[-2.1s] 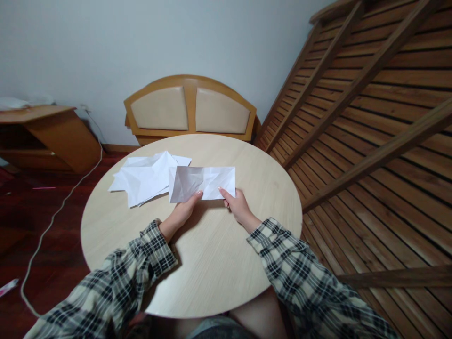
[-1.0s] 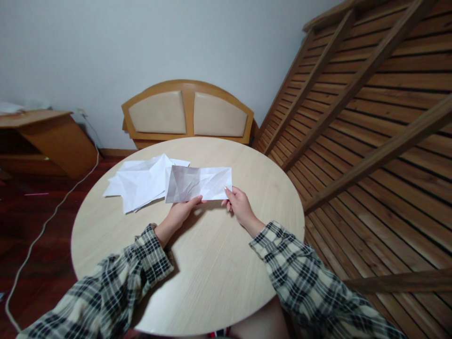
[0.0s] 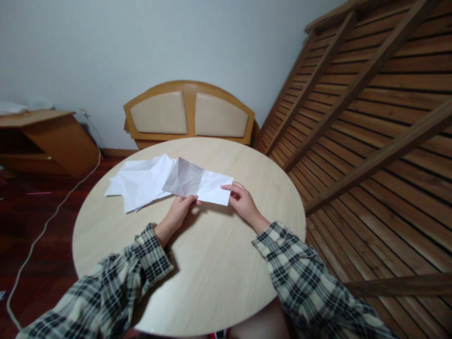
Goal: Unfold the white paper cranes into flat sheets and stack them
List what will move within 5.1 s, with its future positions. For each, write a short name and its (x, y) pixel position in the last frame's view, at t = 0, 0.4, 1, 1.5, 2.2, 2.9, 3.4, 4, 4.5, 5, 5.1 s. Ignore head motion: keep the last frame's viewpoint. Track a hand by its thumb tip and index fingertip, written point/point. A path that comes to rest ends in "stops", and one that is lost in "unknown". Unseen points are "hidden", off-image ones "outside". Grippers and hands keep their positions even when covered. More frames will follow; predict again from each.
white folded origami paper: (198, 183) (199, 180) (197, 178) (198, 178) (200, 179) (196, 180) (205, 188) (211, 193) (212, 192) (229, 173) (229, 177)
left hand: (199, 196)/(199, 205) (199, 191)/(198, 198) (200, 192)/(202, 198) (202, 193)/(205, 198) (205, 196)/(206, 199) (202, 193)/(202, 198) (207, 201)/(208, 201) (210, 205)/(206, 213) (202, 194)/(203, 191) (203, 193)/(205, 196) (201, 191)/(205, 198)
right hand: (227, 195)/(220, 189) (229, 195)/(222, 190) (225, 190)/(227, 191) (229, 185)/(231, 190) (229, 185)/(234, 188) (223, 193)/(225, 185) (217, 200)/(219, 196) (222, 192)/(222, 197) (219, 196)/(223, 198) (227, 186)/(229, 185) (229, 187)/(228, 186)

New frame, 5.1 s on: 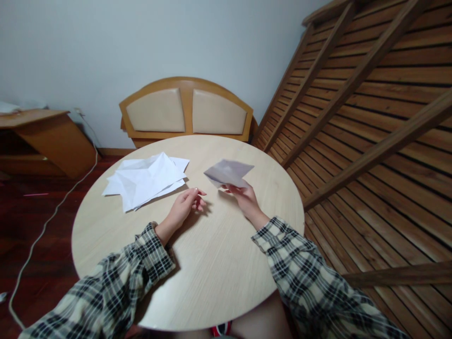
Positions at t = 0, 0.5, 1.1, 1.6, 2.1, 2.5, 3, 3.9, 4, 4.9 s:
white folded origami paper: (228, 174) (213, 209) (208, 199) (205, 193) (203, 182) (203, 181) (200, 180) (207, 181) (207, 182) (206, 186)
left hand: (200, 189)/(205, 196) (203, 193)/(207, 199) (201, 192)/(204, 191) (198, 189)/(200, 187) (200, 192)/(201, 189) (199, 189)/(201, 187) (196, 188)/(197, 187) (201, 191)/(204, 188) (202, 191)/(205, 188) (206, 195)/(205, 197)
right hand: (228, 184)/(228, 183) (221, 195)/(219, 198) (216, 205)/(215, 200) (221, 204)/(214, 202) (221, 194)/(218, 195) (223, 188)/(222, 190) (223, 188)/(223, 190) (221, 189)/(225, 195) (221, 190)/(227, 192) (221, 191)/(227, 190)

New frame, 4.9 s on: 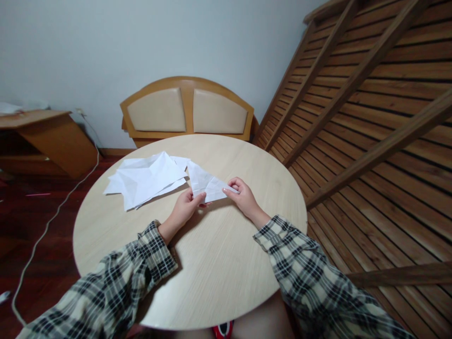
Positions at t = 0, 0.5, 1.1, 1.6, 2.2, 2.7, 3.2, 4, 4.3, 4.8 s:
white folded origami paper: (207, 185) (206, 185) (208, 186) (203, 189) (205, 187) (211, 185) (211, 181) (206, 178) (203, 174) (206, 184)
left hand: (207, 194)/(207, 196) (209, 195)/(206, 198) (209, 191)/(209, 192) (207, 191)/(208, 191) (207, 190)/(208, 193) (214, 198)/(213, 203) (212, 195)/(208, 202) (203, 194)/(201, 196) (198, 186)/(198, 187) (199, 188)/(199, 189)
right hand: (223, 190)/(228, 189) (225, 186)/(229, 182) (219, 185)/(216, 193) (215, 187)/(214, 199) (208, 184)/(210, 193) (220, 178)/(220, 197) (207, 191)/(214, 200) (228, 174)/(227, 187) (230, 177)/(221, 191) (221, 180)/(216, 189)

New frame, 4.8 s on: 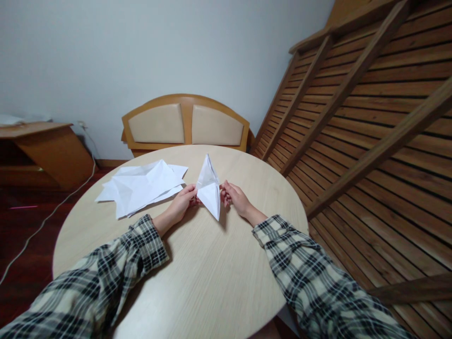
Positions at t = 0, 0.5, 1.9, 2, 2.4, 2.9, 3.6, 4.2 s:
white folded origami paper: (209, 186) (211, 191) (214, 196) (215, 196) (217, 195) (219, 191) (214, 188) (208, 191)
left hand: (202, 191)/(201, 192) (203, 195)/(202, 196) (205, 192)/(205, 190) (206, 193)/(206, 189) (208, 193)/(203, 179) (211, 193)/(208, 179) (214, 199)/(206, 176) (205, 192)/(206, 182)
right hand: (224, 181)/(218, 192) (221, 185)/(222, 196) (216, 200)/(213, 197) (215, 201)/(211, 197) (215, 200)/(210, 195) (216, 194)/(213, 186) (216, 192)/(212, 189) (223, 193)/(213, 177)

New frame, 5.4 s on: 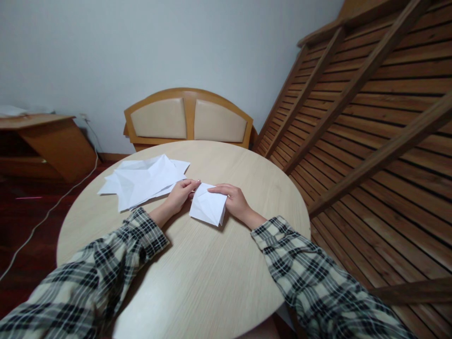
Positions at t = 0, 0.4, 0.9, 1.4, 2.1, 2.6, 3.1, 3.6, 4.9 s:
white folded origami paper: (208, 204) (202, 201) (200, 201) (204, 193) (207, 180) (205, 179) (204, 179) (206, 181) (211, 186)
left hand: (201, 182)/(197, 190) (197, 180)/(196, 186) (196, 178)/(194, 184) (191, 176)/(189, 178) (209, 190)/(208, 195) (206, 185)/(207, 185) (207, 190)/(208, 185) (207, 187)/(208, 186) (212, 193)/(212, 195)
right hand: (219, 194)/(207, 192) (221, 196)/(207, 192) (213, 194)/(212, 196) (217, 188)/(219, 186) (225, 180)/(222, 178) (222, 185)/(219, 176) (222, 190)/(213, 186) (218, 187)/(216, 186) (219, 182)/(223, 180)

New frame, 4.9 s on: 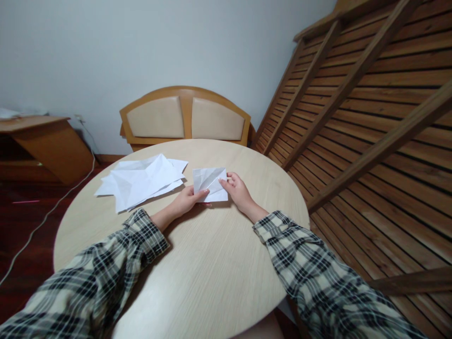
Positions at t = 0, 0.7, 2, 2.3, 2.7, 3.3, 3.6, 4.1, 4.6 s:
left hand: (211, 192)/(211, 194) (212, 198)/(211, 205) (211, 196)/(208, 203) (210, 191)/(207, 199) (213, 198)/(210, 204) (196, 178)/(198, 170) (198, 184)/(199, 175) (201, 188)/(200, 172) (203, 191)/(205, 189)
right hand: (219, 180)/(222, 178) (221, 177)/(222, 185) (215, 185)/(216, 190) (216, 184)/(217, 189) (217, 182)/(218, 186) (218, 183)/(218, 185) (218, 184)/(217, 185) (216, 186)/(216, 186) (217, 184)/(217, 182)

